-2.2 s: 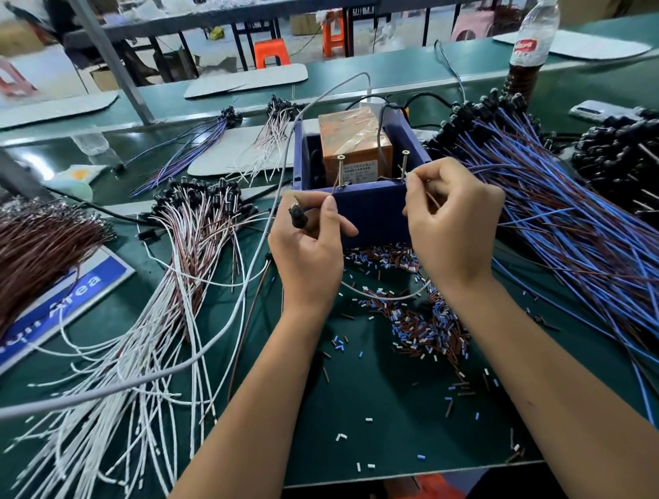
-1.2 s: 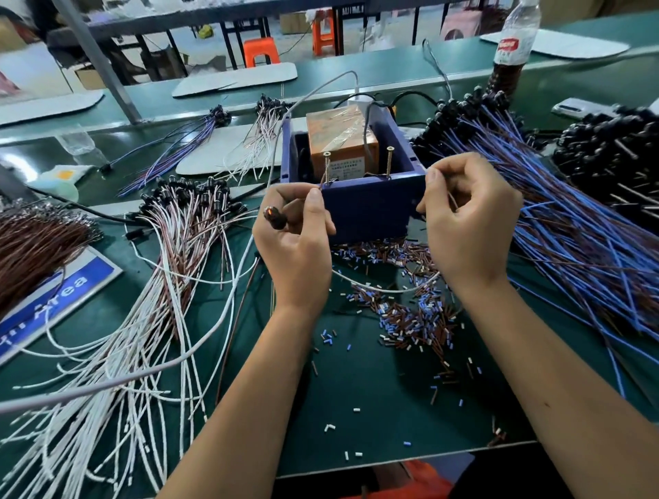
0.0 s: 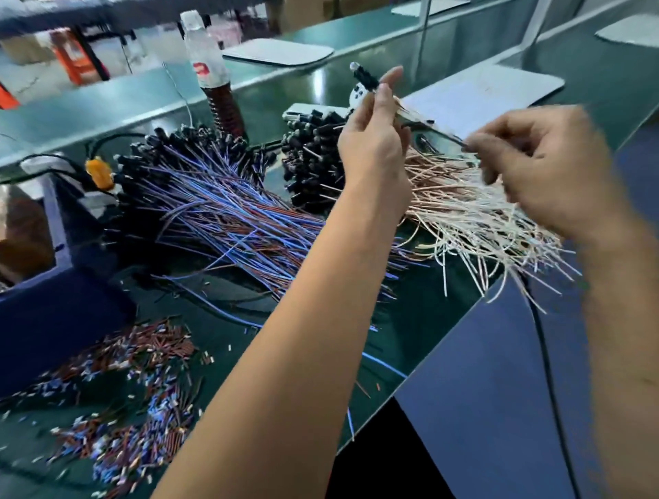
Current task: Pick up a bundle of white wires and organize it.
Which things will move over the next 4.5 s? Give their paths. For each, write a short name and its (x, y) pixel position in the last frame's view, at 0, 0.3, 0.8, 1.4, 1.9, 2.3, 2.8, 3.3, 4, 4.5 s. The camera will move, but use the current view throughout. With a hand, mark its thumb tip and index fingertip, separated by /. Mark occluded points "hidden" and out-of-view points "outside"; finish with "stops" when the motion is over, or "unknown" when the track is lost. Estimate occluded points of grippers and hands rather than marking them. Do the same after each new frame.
white and brown wire with small bulb: (432, 128) (467, 96) hidden hidden hidden hidden hidden hidden hidden hidden
white and brown wire with small bulb: hidden hidden hidden hidden hidden outside outside outside (19, 390) outside
left hand: (389, 103)/(406, 94) (401, 111)/(408, 108) (367, 165)/(364, 148) outside outside outside outside unknown
right hand: (469, 137)/(468, 155) (516, 69)/(506, 74) (418, 175)/(431, 148) outside outside outside outside outside (33, 376)/(44, 376) (20, 388)/(19, 386)

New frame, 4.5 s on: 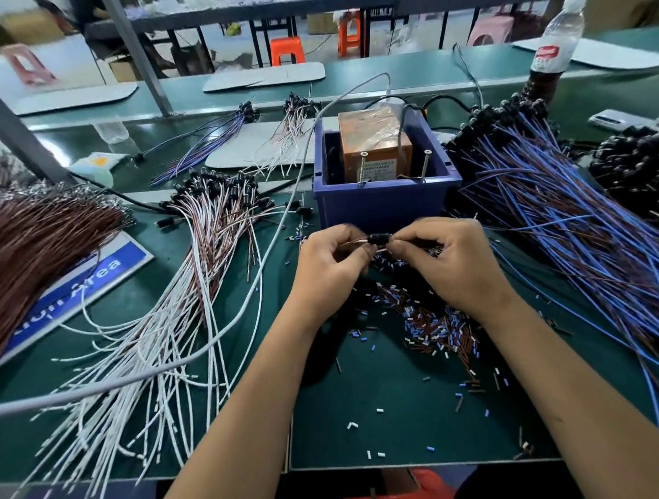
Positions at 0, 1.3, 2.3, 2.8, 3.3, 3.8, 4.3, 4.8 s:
white and brown wire with small bulb: (371, 240) (369, 327) (330, 355) (356, 356) (382, 352) (382, 312) (390, 313) (393, 313)
left hand: (372, 247)/(369, 260) (363, 221)/(370, 228) (390, 231)/(398, 240) (374, 214)/(381, 223) (378, 219)/(381, 221) (325, 208)/(334, 209) (343, 178)/(345, 199) (350, 174)/(362, 197)
right hand: (390, 244)/(388, 243) (450, 201)/(444, 238) (411, 220)/(405, 233) (427, 208)/(424, 218) (389, 235)/(387, 255) (438, 198)/(422, 211) (433, 204)/(420, 216) (432, 203)/(419, 216)

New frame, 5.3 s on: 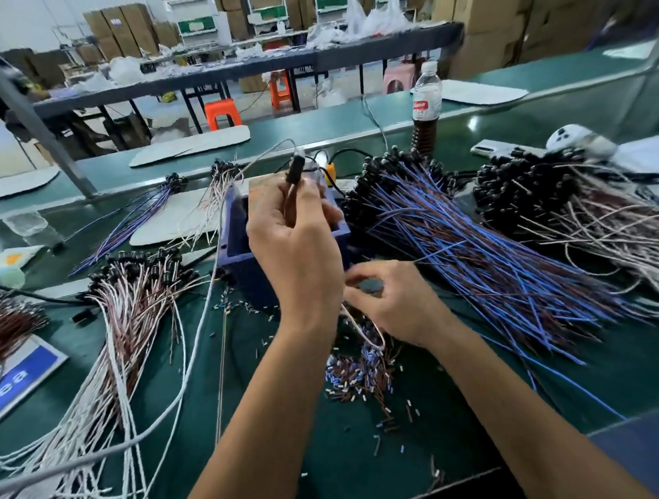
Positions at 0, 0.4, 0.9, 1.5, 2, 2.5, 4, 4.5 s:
white and brown wire with small bulb: (362, 334) (486, 83) outside hidden hidden hidden hidden hidden
white and brown wire with small bulb: hidden hidden hidden hidden hidden hidden (236, 248) (298, 298)
left hand: (307, 188)/(329, 202) (483, 100)/(510, 117) (657, 39)/outside (601, 207)/(587, 196) (443, 354)/(463, 355) (137, 294)/(142, 295) (192, 209)/(179, 234) (305, 300)/(308, 297)
right hand: (343, 287)/(341, 288) (549, 153)/(532, 149) outside (628, 243)/outside (420, 245)/(433, 266) (163, 329)/(180, 331) (265, 225)/(282, 220) (307, 287)/(317, 285)

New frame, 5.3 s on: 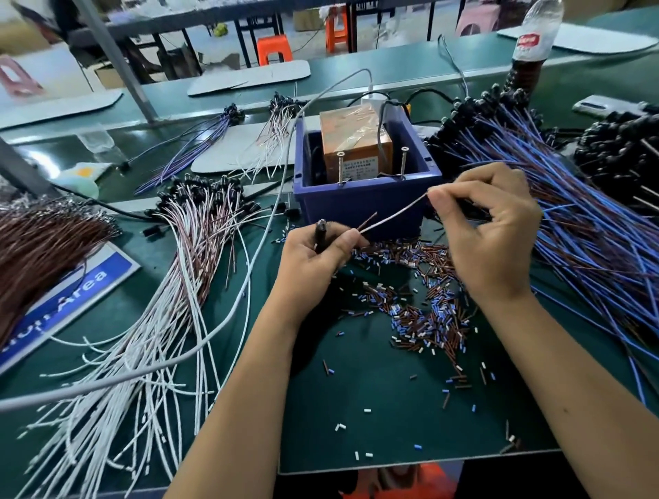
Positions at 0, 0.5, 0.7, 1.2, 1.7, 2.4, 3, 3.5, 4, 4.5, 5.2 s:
white and brown wire with small bulb: (389, 217) (407, 224) (382, 295) (359, 366) (309, 360) (356, 345) (368, 333) (369, 312) (369, 316) (377, 313) outside
left hand: (350, 232)/(362, 244) (364, 239)/(376, 251) (343, 221)/(363, 227) (367, 226)/(385, 240) (364, 225)/(369, 244) (345, 208)/(361, 222) (329, 202)/(345, 207) (296, 207)/(294, 194) (323, 200)/(332, 199) (308, 201)/(319, 193) outside
right hand: (436, 188)/(439, 193) (477, 173)/(454, 185) (447, 187)/(440, 219) (365, 268)/(374, 298) (409, 215)/(398, 225) (388, 221)/(374, 253) (386, 229)/(374, 253) (419, 217)/(402, 230) (415, 218)/(402, 231) (413, 218)/(401, 242) outside

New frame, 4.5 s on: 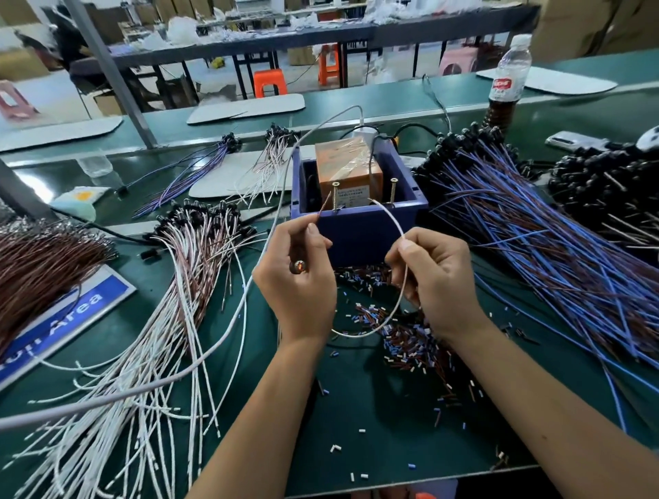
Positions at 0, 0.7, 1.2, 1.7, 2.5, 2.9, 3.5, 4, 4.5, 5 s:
white and brown wire with small bulb: (371, 332) outside outside hidden hidden hidden hidden hidden hidden hidden
white and brown wire with small bulb: hidden hidden hidden hidden hidden hidden hidden (247, 262) (279, 228) (302, 176)
left hand: (305, 227)/(315, 219) outside outside outside (584, 221)/(617, 242) (287, 282)/(282, 298) (230, 243)/(235, 243) (236, 242)/(237, 238) (250, 189)/(257, 193) (188, 142)/(188, 167)
right hand: (403, 242)/(391, 265) outside outside outside (628, 197)/(637, 170) (288, 288)/(283, 281) (256, 277)/(265, 268) (258, 273)/(252, 292) (307, 194)/(259, 245) (325, 148)/(328, 160)

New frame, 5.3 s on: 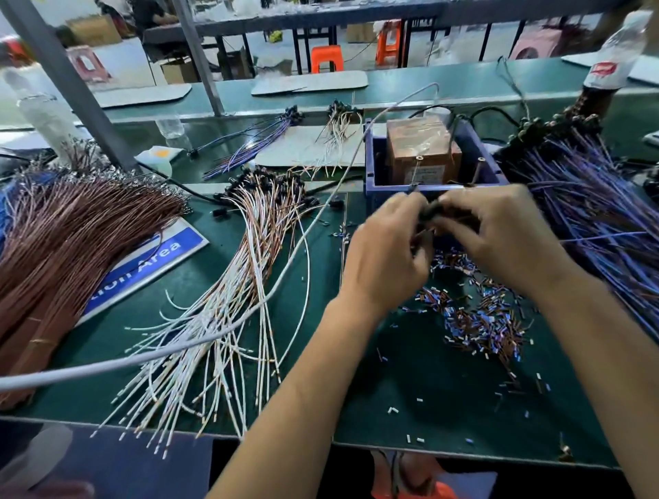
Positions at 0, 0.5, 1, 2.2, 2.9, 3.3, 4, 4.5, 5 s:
white and brown wire with small bulb: (427, 213) (428, 245) (438, 247) (464, 228) (454, 319) (452, 346) (449, 349) (439, 322) (439, 307)
left hand: (424, 234)/(421, 227) (417, 248)/(413, 249) (424, 250)/(419, 255) (423, 242)/(422, 249) (419, 229)/(425, 238) (426, 235)/(434, 252) (424, 235)/(433, 254) (395, 212)/(398, 215) (392, 196)/(397, 192)
right hand: (433, 219)/(426, 213) (443, 237)/(442, 238) (446, 232)/(447, 241) (546, 195)/(514, 206) (422, 249)/(426, 289) (454, 214)/(444, 239) (436, 228)/(422, 232) (482, 202)/(475, 199) (507, 191)/(495, 195)

